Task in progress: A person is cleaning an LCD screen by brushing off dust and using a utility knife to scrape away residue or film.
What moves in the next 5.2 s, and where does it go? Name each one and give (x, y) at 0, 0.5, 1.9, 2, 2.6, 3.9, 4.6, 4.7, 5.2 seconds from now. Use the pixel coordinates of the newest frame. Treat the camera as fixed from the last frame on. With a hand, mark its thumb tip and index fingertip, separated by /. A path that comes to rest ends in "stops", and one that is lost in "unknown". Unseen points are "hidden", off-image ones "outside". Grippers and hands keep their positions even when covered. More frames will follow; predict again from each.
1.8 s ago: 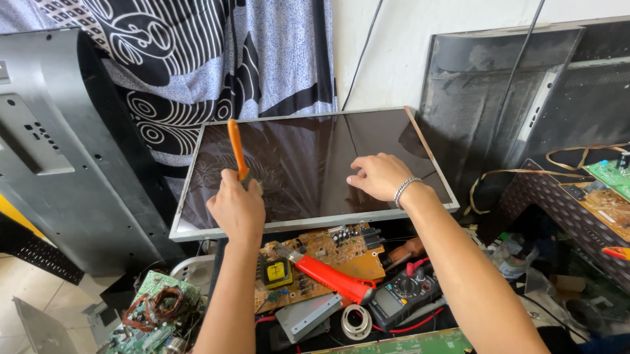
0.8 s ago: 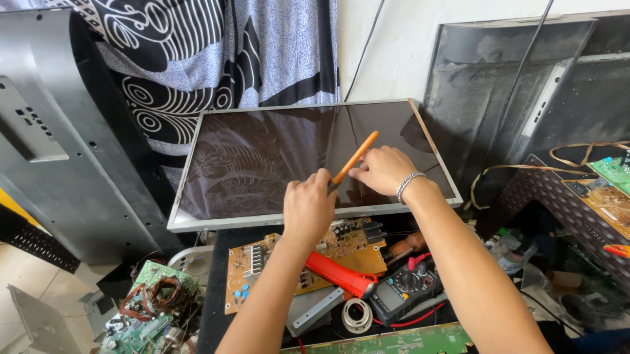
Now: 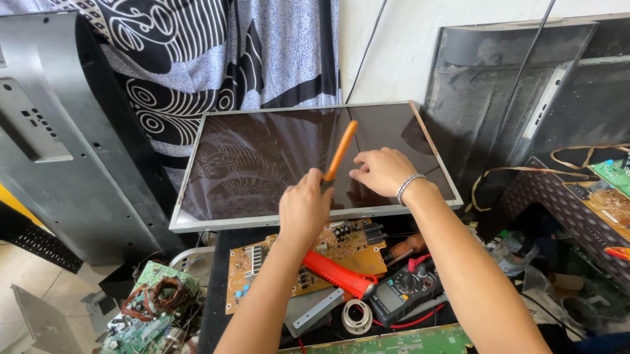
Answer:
paintbrush with orange handle: (333, 169) (345, 177) (331, 174) (334, 172) (330, 173) (287, 164) (278, 163) (305, 167) (248, 160)
left hand: (331, 194)/(320, 185) (338, 198)/(330, 189) (325, 195)/(317, 186) (327, 195)/(319, 187) (324, 195)/(316, 188) (287, 188)/(277, 180) (279, 186)/(269, 179) (304, 190)/(294, 182) (256, 184)/(241, 179)

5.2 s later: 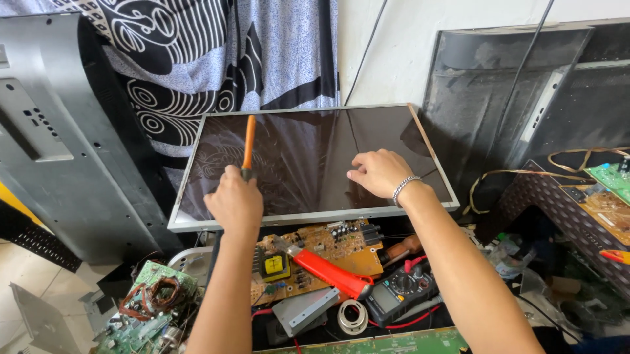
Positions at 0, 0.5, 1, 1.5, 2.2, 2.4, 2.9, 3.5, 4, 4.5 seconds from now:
paintbrush with orange handle: (247, 161) (336, 177) (258, 162) (324, 174) (332, 177) (293, 167) (310, 170) (317, 173) (278, 165) (319, 175)
left hand: (255, 186)/(240, 180) (331, 199)/(322, 190) (261, 186)/(249, 180) (320, 197)/(311, 188) (325, 199)/(315, 191) (293, 189)/(283, 184) (308, 192)/(298, 184) (312, 193)/(304, 186) (279, 187)/(267, 181) (315, 196)/(307, 188)

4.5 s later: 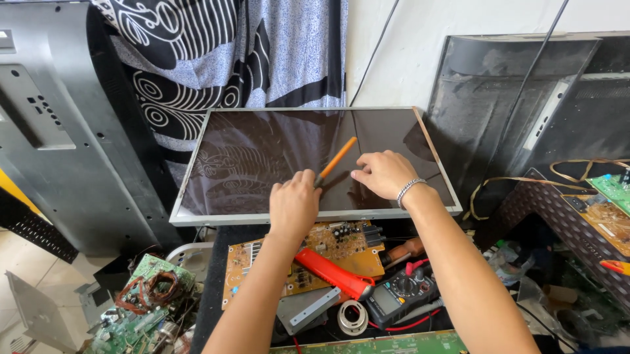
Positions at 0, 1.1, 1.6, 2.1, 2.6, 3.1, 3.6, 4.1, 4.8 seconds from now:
paintbrush with orange handle: (324, 173) (281, 162) (327, 172) (332, 174) (287, 163) (340, 179) (308, 169) (314, 169) (334, 177)
left hand: (319, 194)/(311, 186) (283, 185)/(271, 179) (322, 194)/(313, 187) (326, 198)/(317, 188) (286, 186)/(275, 181) (335, 201)/(324, 191) (306, 190)/(296, 185) (311, 191)/(301, 185) (329, 197)/(321, 190)

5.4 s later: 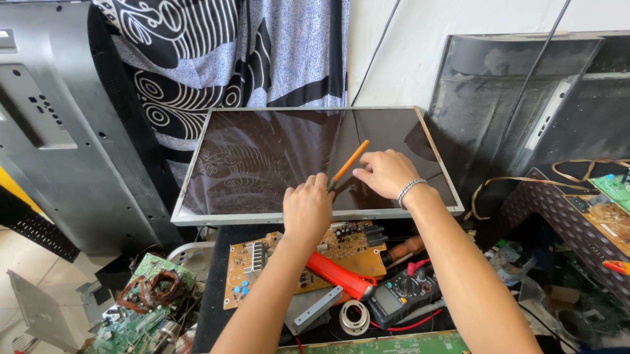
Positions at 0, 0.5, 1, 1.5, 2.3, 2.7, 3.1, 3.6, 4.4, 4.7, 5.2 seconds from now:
paintbrush with orange handle: (338, 176) (289, 164) (314, 170) (301, 166) (274, 163) (317, 170) (283, 162) (283, 163) (284, 163) (279, 163) (296, 165)
left hand: (332, 198)/(323, 191) (289, 186)/(278, 182) (312, 191)/(302, 184) (300, 188)/(289, 183) (275, 185)/(265, 181) (312, 191)/(302, 186) (285, 183)/(273, 179) (283, 184)/(272, 178) (285, 186)/(273, 182) (279, 185)/(268, 179) (294, 187)/(284, 183)

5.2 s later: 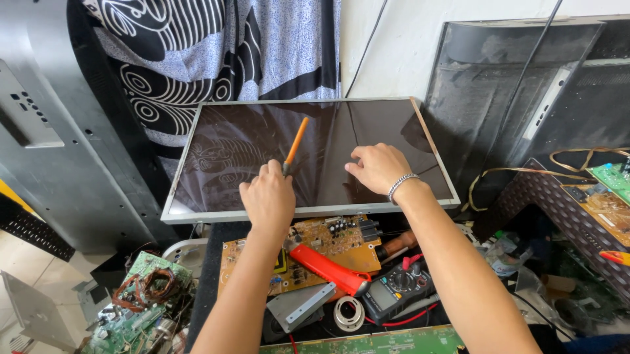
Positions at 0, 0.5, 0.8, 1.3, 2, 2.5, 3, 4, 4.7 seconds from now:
paintbrush with orange handle: (289, 159) (265, 156) (292, 160) (272, 157) (278, 158) (286, 159) (270, 157) (282, 158) (269, 157)
left hand: (289, 182)/(278, 178) (267, 180)/(255, 175) (290, 182)/(279, 176) (274, 180)/(261, 175) (280, 181)/(267, 176) (286, 181)/(273, 175) (271, 180)/(259, 176) (281, 182)/(270, 178) (270, 180)/(258, 177)

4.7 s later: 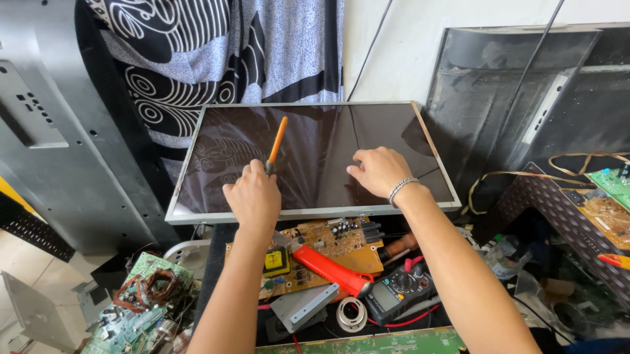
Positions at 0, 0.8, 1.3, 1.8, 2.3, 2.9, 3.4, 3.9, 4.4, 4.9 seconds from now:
paintbrush with orange handle: (273, 158) (274, 159) (333, 173) (345, 169) (391, 124) (373, 137) (332, 167) (328, 172) (297, 150) (289, 151)
left hand: (273, 181)/(262, 178) (275, 182)/(262, 178) (327, 196)/(317, 188) (336, 193)/(328, 183) (331, 188)/(303, 165) (329, 189)/(294, 153) (331, 191)/(301, 156) (309, 184)/(302, 180) (285, 169)/(282, 173) (279, 168)/(275, 171)
right hand: (353, 167)/(356, 159) (353, 167)/(356, 159) (350, 168)/(355, 158) (358, 145)/(358, 146) (393, 128)/(395, 120) (377, 140)/(375, 133) (352, 170)/(345, 160) (401, 148)/(418, 139) (355, 176)/(363, 167) (314, 271)/(314, 244)

